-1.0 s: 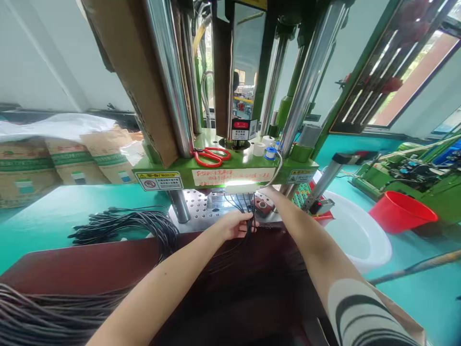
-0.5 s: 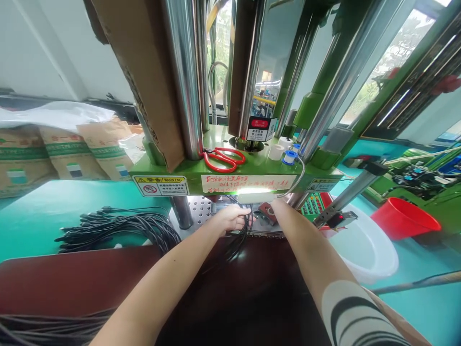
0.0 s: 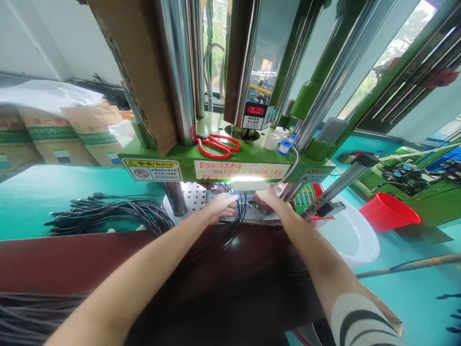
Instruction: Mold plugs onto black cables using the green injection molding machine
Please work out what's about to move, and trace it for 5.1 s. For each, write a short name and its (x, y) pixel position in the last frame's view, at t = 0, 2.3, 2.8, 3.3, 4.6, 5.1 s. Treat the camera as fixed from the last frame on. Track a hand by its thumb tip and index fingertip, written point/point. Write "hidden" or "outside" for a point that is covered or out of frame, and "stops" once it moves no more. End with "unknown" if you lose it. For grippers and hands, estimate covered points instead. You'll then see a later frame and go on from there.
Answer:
left hand: (238, 197)/(236, 201) (220, 193)/(219, 186) (219, 193)/(219, 188) (220, 191)/(219, 188) (236, 190)/(236, 194) (237, 188)/(236, 185)
right hand: (253, 183)/(252, 180) (250, 192)/(246, 193) (250, 193)/(246, 197) (250, 190)/(247, 191) (233, 187)/(235, 187) (245, 187)/(241, 188)

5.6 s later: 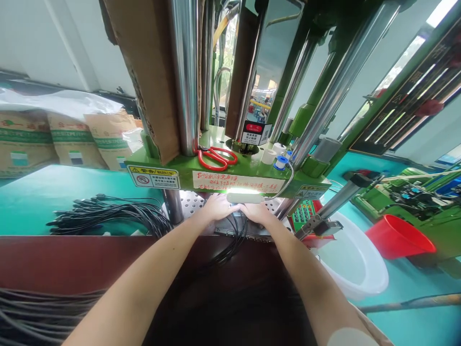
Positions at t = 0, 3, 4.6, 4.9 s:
right hand: (240, 205)/(240, 205) (310, 335)/(309, 308) (311, 339)/(312, 308) (314, 341)/(309, 311)

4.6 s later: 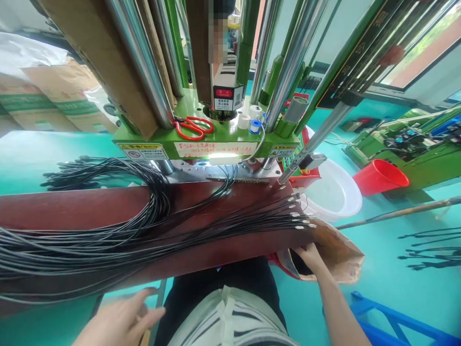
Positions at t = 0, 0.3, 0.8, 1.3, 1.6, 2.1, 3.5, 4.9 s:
bunch of black cables with plugs: (249, 221) (249, 221) (242, 211) (245, 220) (264, 226) (295, 218) (306, 215) (244, 224)
metal plug holder bar: (238, 180) (238, 180) hidden hidden hidden hidden hidden (255, 197)
right hand: (291, 241)/(295, 226) (293, 242)/(292, 227) (298, 273)/(287, 255) (283, 229)/(270, 208) (297, 200)/(286, 192) (350, 196)/(339, 192) (342, 189)/(326, 174) (274, 215)/(266, 209)

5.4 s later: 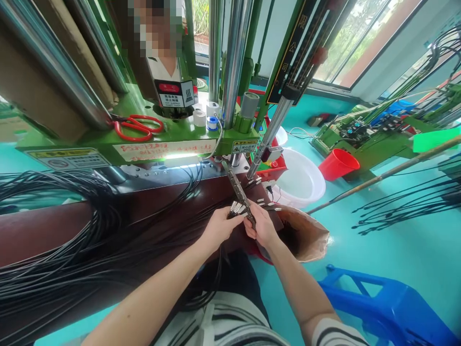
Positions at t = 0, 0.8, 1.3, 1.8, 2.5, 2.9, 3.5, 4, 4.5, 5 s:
bunch of black cables with plugs: (228, 223) (228, 222) (220, 223) (222, 222) (217, 222) (218, 226) (218, 228) (214, 230) (215, 232) (216, 236)
metal plug holder bar: (238, 190) (239, 190) (234, 192) (233, 193) (234, 191) (226, 193) (223, 197) (221, 197) (217, 201) (217, 202)
left hand: (245, 216)/(239, 218) (243, 213)/(234, 219) (227, 200)/(226, 205) (232, 207)/(226, 211) (216, 195)/(217, 202) (224, 201)/(220, 209) (222, 202)/(218, 211) (209, 198)/(203, 208) (213, 203)/(210, 213) (206, 201)/(196, 224)
right hand: (251, 204)/(241, 198) (250, 208)/(243, 199) (246, 210)/(240, 201) (246, 211)/(239, 202) (248, 211)/(242, 201) (244, 213)/(238, 201) (241, 217)/(235, 204) (243, 216)/(235, 205) (239, 220)/(232, 206) (243, 219)/(234, 208)

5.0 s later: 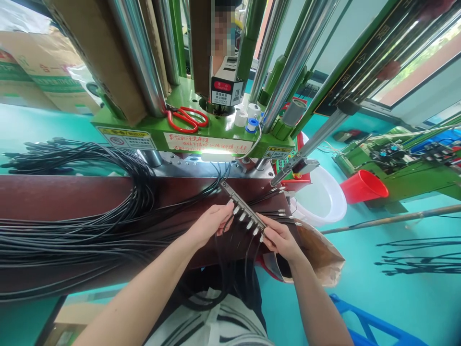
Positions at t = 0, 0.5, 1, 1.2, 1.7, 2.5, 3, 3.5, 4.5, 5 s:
bunch of black cables with plugs: (236, 238) (236, 240) (247, 249) (237, 249) (234, 231) (235, 225) stops
metal plug holder bar: (243, 206) (242, 208) (254, 206) (235, 204) (228, 195) (224, 196) stops
left hand: (234, 202)/(221, 223) (237, 203)/(220, 219) (230, 282)/(228, 266) (223, 296)/(228, 274) (210, 215)/(208, 209) (211, 182)/(205, 186) stops
right hand: (265, 228)/(256, 214) (265, 232)/(255, 215) (278, 217)/(267, 208) (261, 206)/(252, 200) (247, 193)/(241, 188) (246, 184)/(243, 183) (247, 183)/(244, 183) (247, 183)/(244, 183) (247, 180)/(244, 179) unknown

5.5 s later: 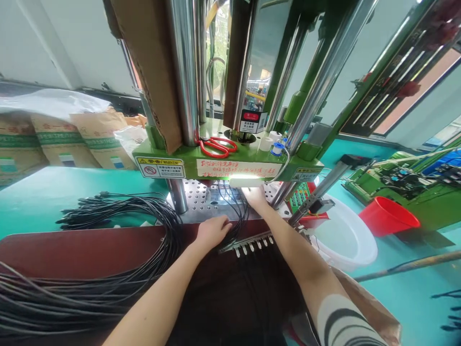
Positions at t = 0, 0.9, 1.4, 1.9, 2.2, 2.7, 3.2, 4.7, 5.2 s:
bunch of black cables with plugs: (239, 213) (244, 216) (238, 207) (251, 218) (250, 241) (177, 319) (98, 211) hidden hidden
bunch of black cables with plugs: (257, 275) (257, 275) (257, 275) (257, 275) (257, 275) (257, 275) (257, 275) (249, 229) (239, 214)
metal plug holder bar: (246, 241) (246, 241) (246, 241) (246, 241) (246, 241) (246, 241) (246, 241) (238, 187) hidden
metal plug holder bar: hidden (232, 187) (232, 186) (232, 185) (231, 195) (243, 207) (248, 217) (266, 222) hidden
left hand: (230, 224)/(226, 227) (243, 204)/(244, 204) (246, 197)/(246, 194) (248, 197)/(257, 201) (252, 217)/(256, 222) (178, 224)/(178, 242) (94, 189)/(100, 195) (256, 220)/(259, 220) (243, 197)/(245, 198)
right hand: (244, 189)/(243, 189) (264, 200)/(260, 196) unknown

